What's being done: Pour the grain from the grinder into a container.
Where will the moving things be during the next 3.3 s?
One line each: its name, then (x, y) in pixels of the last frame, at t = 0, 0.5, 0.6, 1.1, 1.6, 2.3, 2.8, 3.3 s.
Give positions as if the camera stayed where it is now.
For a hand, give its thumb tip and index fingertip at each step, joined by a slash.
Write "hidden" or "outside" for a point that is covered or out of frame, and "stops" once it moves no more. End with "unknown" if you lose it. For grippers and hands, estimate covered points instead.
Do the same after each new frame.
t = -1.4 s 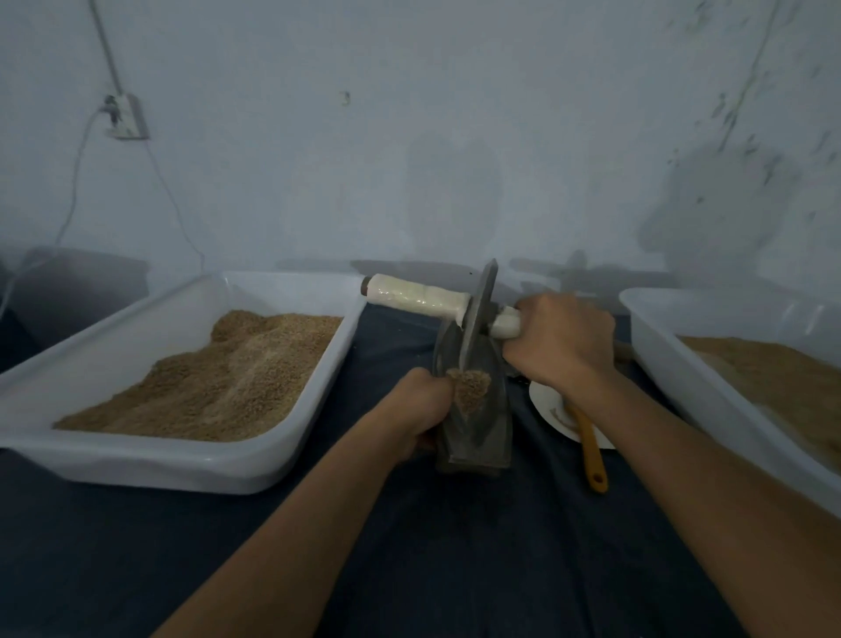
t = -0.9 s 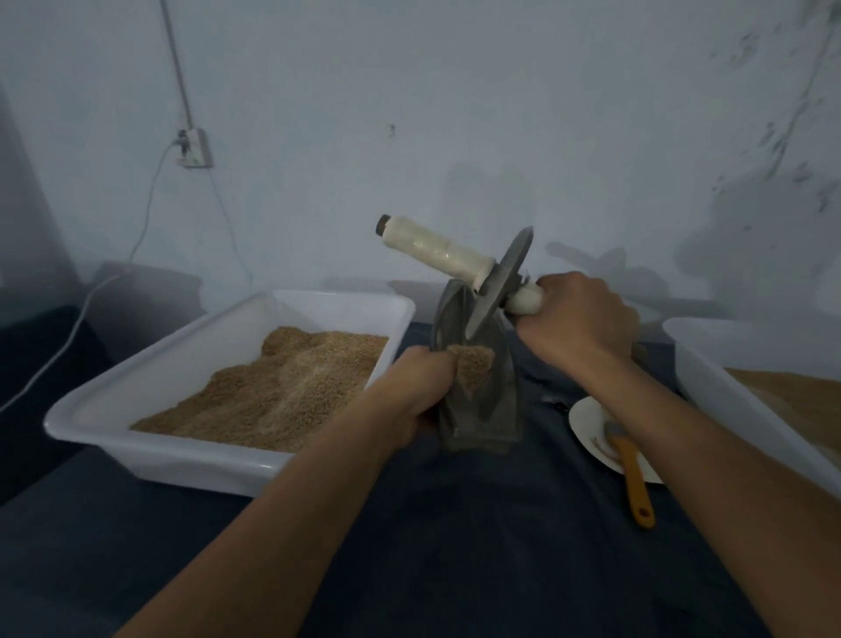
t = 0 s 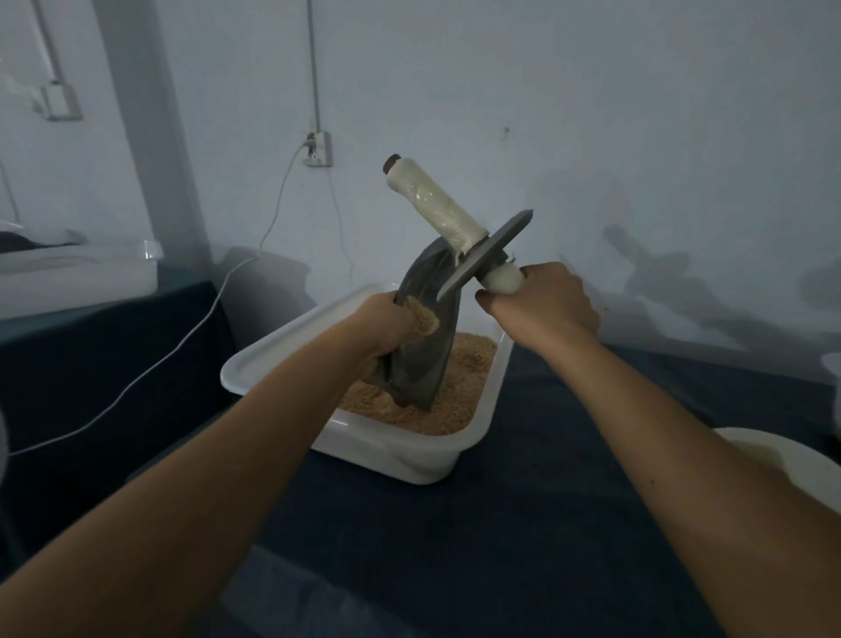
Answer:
boat-shaped metal grinder trough: (423, 329) (432, 326) (434, 323) (421, 295) (438, 292) (605, 346) (630, 441) (628, 450)
grinding wheel with white-wrapped handles: (485, 255) (500, 288) (506, 290) (516, 289) (539, 254) (660, 250) (657, 389) (630, 404)
left hand: (421, 316)/(425, 313) (427, 326)/(425, 286) (421, 326)/(425, 277) (403, 324)/(433, 258) (427, 283)/(437, 268) (584, 348)/(610, 335) (622, 440)/(633, 425) (605, 447)/(622, 439)
right hand: (483, 291)/(501, 305) (485, 318)/(503, 331) (490, 321)/(508, 336) (499, 319)/(516, 337) (522, 287)/(539, 303) (678, 305)/(695, 293) (698, 426)/(701, 397) (671, 436)/(662, 407)

